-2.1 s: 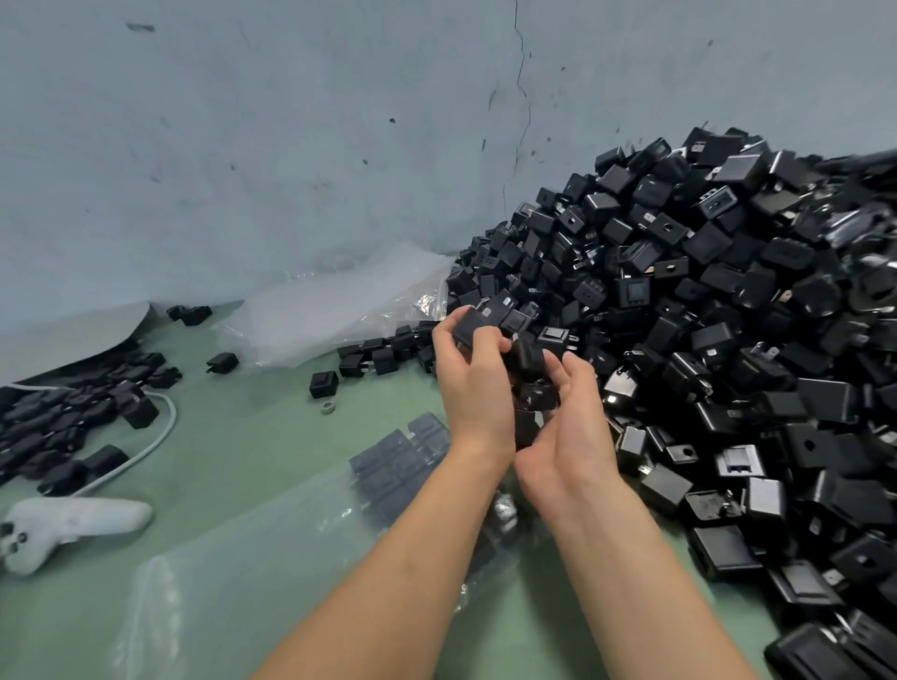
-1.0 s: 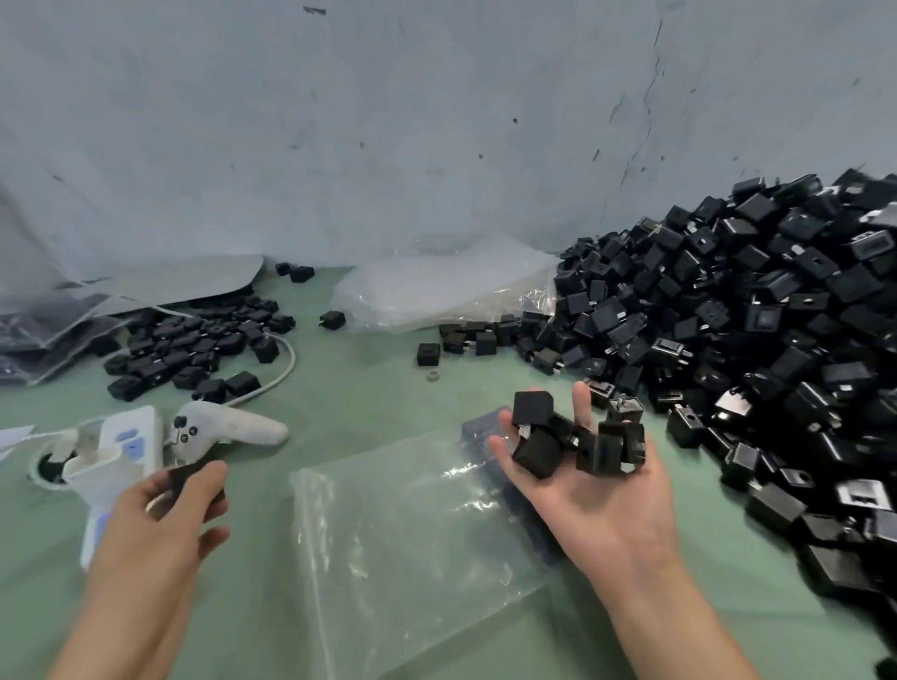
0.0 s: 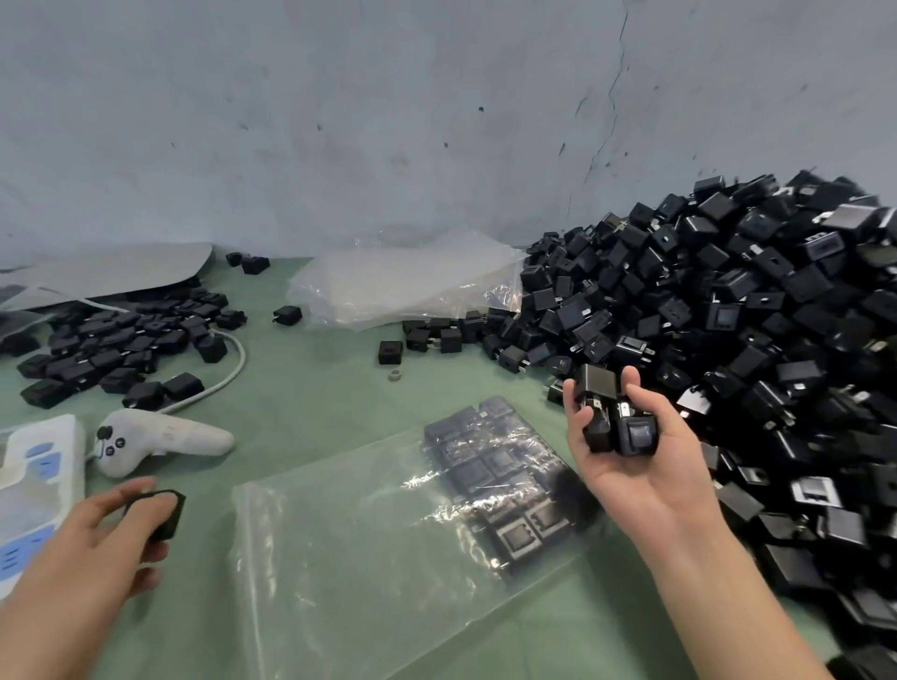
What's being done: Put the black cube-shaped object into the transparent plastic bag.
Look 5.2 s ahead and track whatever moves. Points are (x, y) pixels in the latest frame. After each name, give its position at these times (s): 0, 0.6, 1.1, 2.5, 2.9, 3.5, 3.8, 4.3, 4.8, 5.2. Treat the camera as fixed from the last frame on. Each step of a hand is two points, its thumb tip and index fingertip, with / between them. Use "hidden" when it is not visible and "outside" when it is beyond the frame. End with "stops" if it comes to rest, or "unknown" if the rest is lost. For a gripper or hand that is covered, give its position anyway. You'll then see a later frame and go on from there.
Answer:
transparent zip plastic bag: (409, 533) (391, 560) (395, 552) (401, 546) (402, 548) (401, 549) (400, 551) (380, 571) (380, 571) (382, 563)
handful of black plug adapters: (614, 416) (529, 426) (517, 421) (513, 426) (514, 426) (513, 426) (514, 428) (456, 446) (466, 436) (499, 443)
black cube plug adapter: (157, 513) (274, 543) (293, 545) (362, 475) (371, 479) (409, 450) stops
black cube plug adapter: hidden hidden hidden hidden hidden hidden hidden (422, 424) (164, 520) (297, 554)
left hand: (169, 494)/(170, 478) (266, 547)/(272, 533) (307, 563)/(300, 516) (362, 507)/(366, 478) (368, 527)/(378, 503) (387, 509)/(400, 482) (382, 497)/(386, 449) (301, 428)/(323, 412) (176, 530)/(173, 494) (321, 565)/(307, 521)
right hand: (611, 385)/(616, 365) (524, 402)/(537, 379) (511, 397)/(524, 375) (509, 401)/(518, 379) (510, 401)/(518, 381) (510, 399)/(517, 379) (509, 400)/(518, 380) (436, 422)/(439, 386) (436, 424)/(439, 394) (476, 420)/(482, 392)

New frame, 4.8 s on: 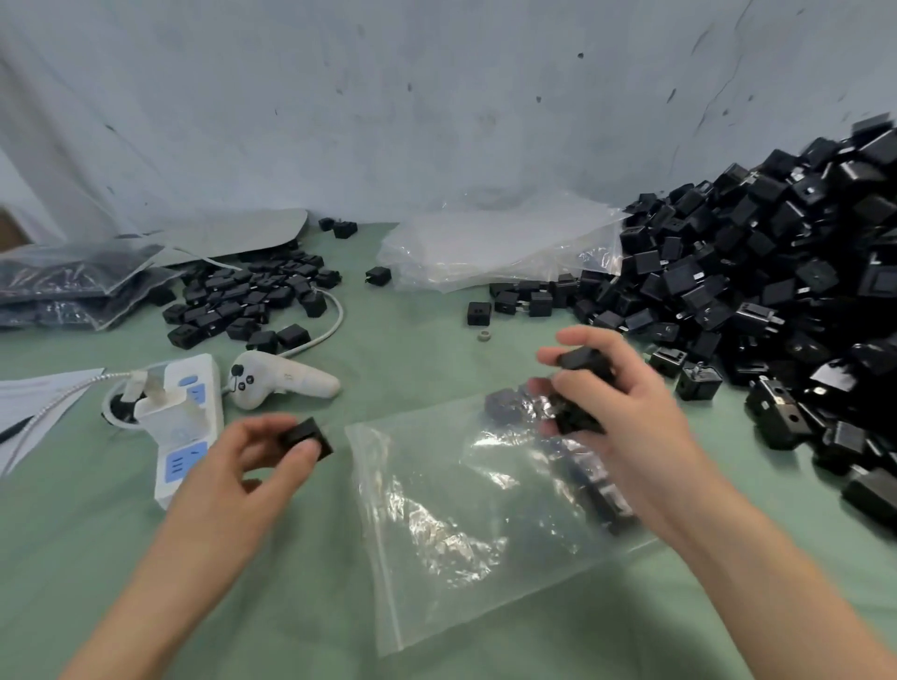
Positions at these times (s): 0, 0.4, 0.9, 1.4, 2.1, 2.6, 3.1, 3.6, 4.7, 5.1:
transparent zip plastic bag: (498, 505) (499, 501) (499, 496) (498, 489) (501, 496) (499, 497) (499, 497) (505, 501) (505, 490) (505, 484)
handful of black plug adapters: (580, 390) (610, 402) (613, 401) (619, 391) (625, 398) (612, 381) (512, 466) (590, 439) hidden hidden
black cube plug adapter: (306, 440) (412, 485) (450, 470) (490, 440) (520, 432) stops
black cube plug adapter: hidden hidden hidden hidden hidden (613, 364) (485, 434) (390, 483) (515, 461) (530, 447)
left hand: (315, 450)/(307, 421) (433, 498)/(415, 460) (455, 491)/(446, 467) (508, 461)/(502, 425) (503, 469)/(511, 453) (298, 439)/(338, 423) (500, 439)/(488, 403) (402, 500)/(386, 482) (511, 479)/(499, 452) (537, 470)/(524, 462)
right hand: (547, 376)/(555, 346) (585, 378)/(593, 349) (588, 375)/(598, 346) (596, 365)/(604, 337) (597, 372)/(605, 343) (579, 378)/(588, 328) (469, 480)/(453, 352) (561, 425)/(544, 342) (592, 412)/(568, 415) (588, 412)/(565, 420)

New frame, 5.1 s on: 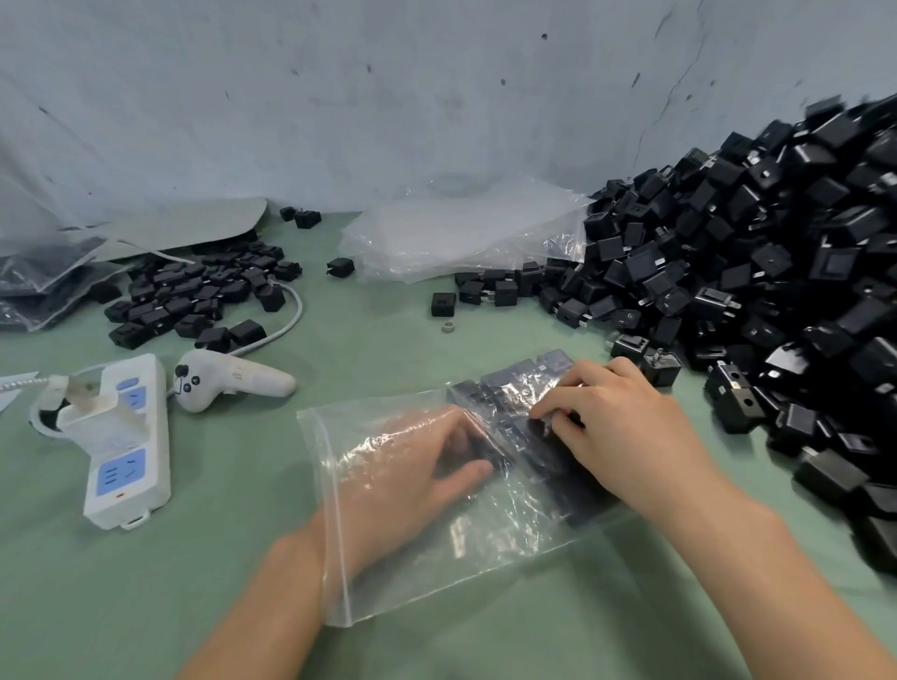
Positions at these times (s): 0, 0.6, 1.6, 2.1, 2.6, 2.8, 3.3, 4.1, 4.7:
transparent zip plastic bag: (462, 481) (456, 495) (456, 498) (459, 492) (457, 492) (457, 492) (457, 488) (445, 471) (445, 471)
black cube plug adapter: hidden hidden (294, 500) (416, 489) (468, 497) (487, 488) (502, 474) (491, 473) (491, 473)
black cube plug adapter: hidden hidden (593, 384) (617, 380) (601, 384) (596, 388) (599, 380) (514, 391) (379, 452)
left hand: (495, 465)/(483, 457) (266, 443)/(301, 444) (331, 505)/(324, 495) (410, 530)/(402, 474) (461, 526)/(478, 471) (487, 525)/(484, 463) (502, 503)/(469, 483) (268, 380)/(274, 401) (409, 471)/(404, 425)
right hand: (547, 404)/(526, 412) (563, 318)/(514, 393) (564, 376)/(559, 345) (594, 370)/(578, 337) (582, 389)/(556, 355) (579, 394)/(552, 361) (585, 386)/(557, 348) (480, 394)/(487, 301) (378, 491)/(348, 358)

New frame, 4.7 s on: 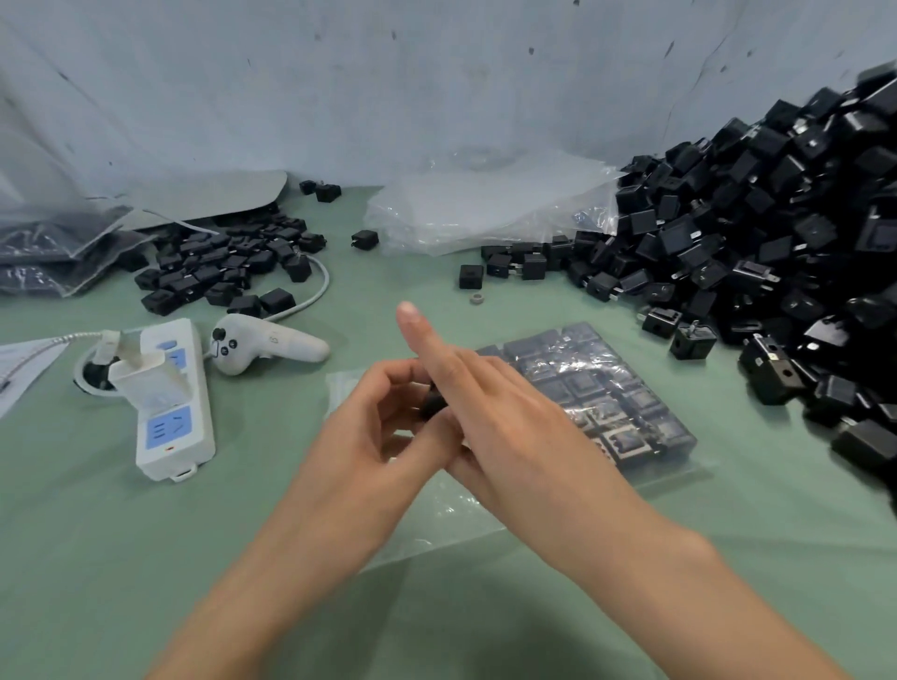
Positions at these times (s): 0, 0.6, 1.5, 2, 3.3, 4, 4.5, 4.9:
transparent zip plastic bag: (469, 498) (486, 444) (484, 443) (485, 445) (474, 448) (475, 451) (479, 448) (485, 453)
black cube plug adapter: (435, 404) (388, 453) (447, 490) (488, 488) (512, 489) (538, 473) (545, 479) (545, 479)
left hand: (469, 420)/(457, 379) (386, 471)/(392, 443) (438, 499)/(460, 467) (483, 515)/(502, 459) (512, 519)/(513, 469) (533, 481)/(465, 467) (364, 416)/(376, 416) (248, 351)/(261, 344)
right hand: (427, 446)/(407, 310) (574, 370)/(574, 313) (539, 380)/(523, 356) (538, 387)/(521, 357) (535, 388)/(521, 354) (536, 387)/(522, 355) (609, 339)/(595, 310) (682, 351)/(719, 314)

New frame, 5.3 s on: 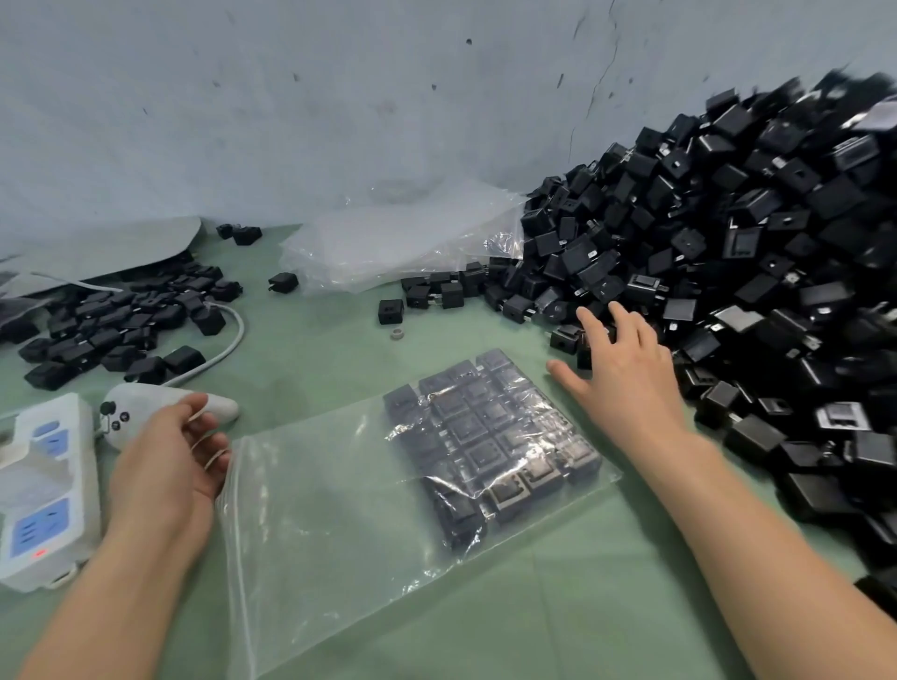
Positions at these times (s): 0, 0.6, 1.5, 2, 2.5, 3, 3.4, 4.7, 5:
transparent zip plastic bag: (399, 498) (399, 498) (399, 498) (399, 498) (399, 498) (399, 498) (399, 498) (382, 500) (379, 497)
handful of black plug adapters: hidden (556, 342) (557, 365) (570, 375) (617, 348) (487, 421) (472, 430) (549, 405) (538, 403)
black cube plug adapter: hidden hidden hidden hidden hidden (448, 438) (349, 452) (298, 510) (321, 511)
black cube plug adapter: hidden hidden hidden hidden (584, 329) (447, 387) (429, 406) (522, 385) (509, 383)
left hand: (193, 401)/(201, 390) (196, 407)/(204, 397) (198, 409)/(206, 400) (203, 410)/(210, 402) (151, 392)/(162, 380) (444, 450)/(455, 406) (351, 482)/(334, 420) (232, 532)/(262, 505) (230, 497)/(295, 506)
right hand: (550, 359)/(587, 305) (544, 347)/(553, 314) (535, 372)/(561, 351) (544, 380)/(565, 356) (633, 285)/(596, 303) (510, 353)/(474, 354) (491, 368)/(462, 368) (564, 349)/(531, 342) (551, 346)/(520, 337)

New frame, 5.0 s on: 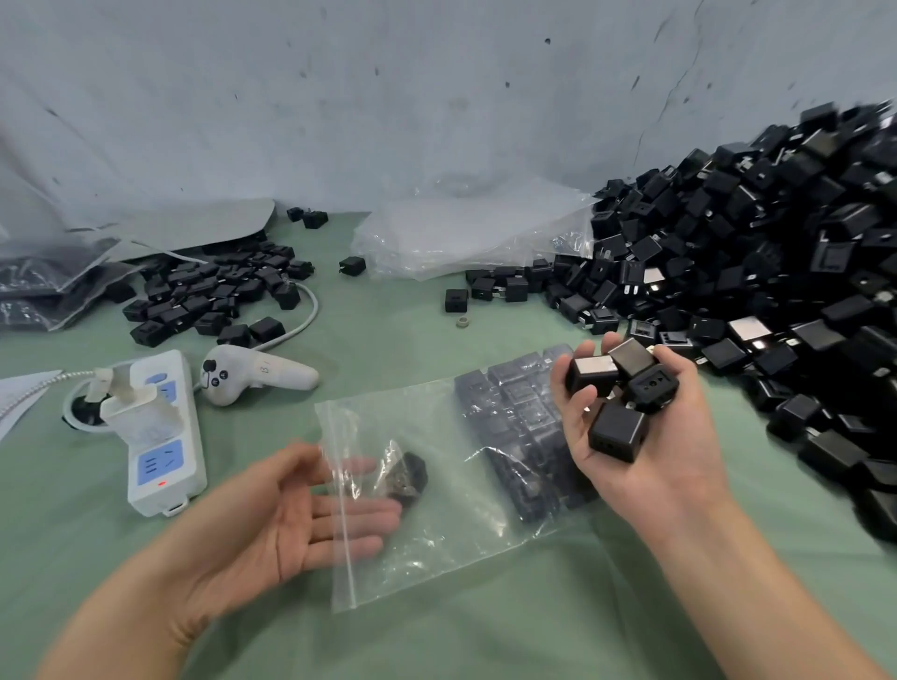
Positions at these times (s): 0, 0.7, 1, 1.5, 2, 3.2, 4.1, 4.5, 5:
transparent zip plastic bag: (455, 470) (460, 469) (458, 468) (457, 466) (457, 472) (456, 516) (467, 472) (467, 464) (464, 464)
handful of black plug adapters: (621, 395) (617, 389) (608, 389) (605, 388) (599, 389) (533, 418) (622, 409) (616, 406) (615, 398)
black cube plug adapter: (404, 475) (425, 441) (425, 448) (422, 418) (447, 392) hidden (446, 396) stops
black cube plug adapter: (593, 374) (588, 371) (577, 372) (574, 371) (570, 377) (462, 402) (361, 495) (401, 458) (452, 424)
left hand: (329, 452)/(378, 469) (374, 481)/(379, 431) (418, 481)/(437, 423) (411, 461)/(406, 432) (443, 435)/(455, 403) (456, 403)/(448, 389) (367, 528)/(373, 480) (411, 476)/(375, 480) (449, 440)/(435, 440)
right hand: (639, 342)/(608, 331) (631, 335)/(598, 327) (621, 337)/(590, 331) (619, 335)/(586, 329) (610, 337)/(580, 334) (531, 360)/(495, 362) (618, 354)/(582, 352) (611, 353)/(573, 352) (610, 342)/(573, 344)

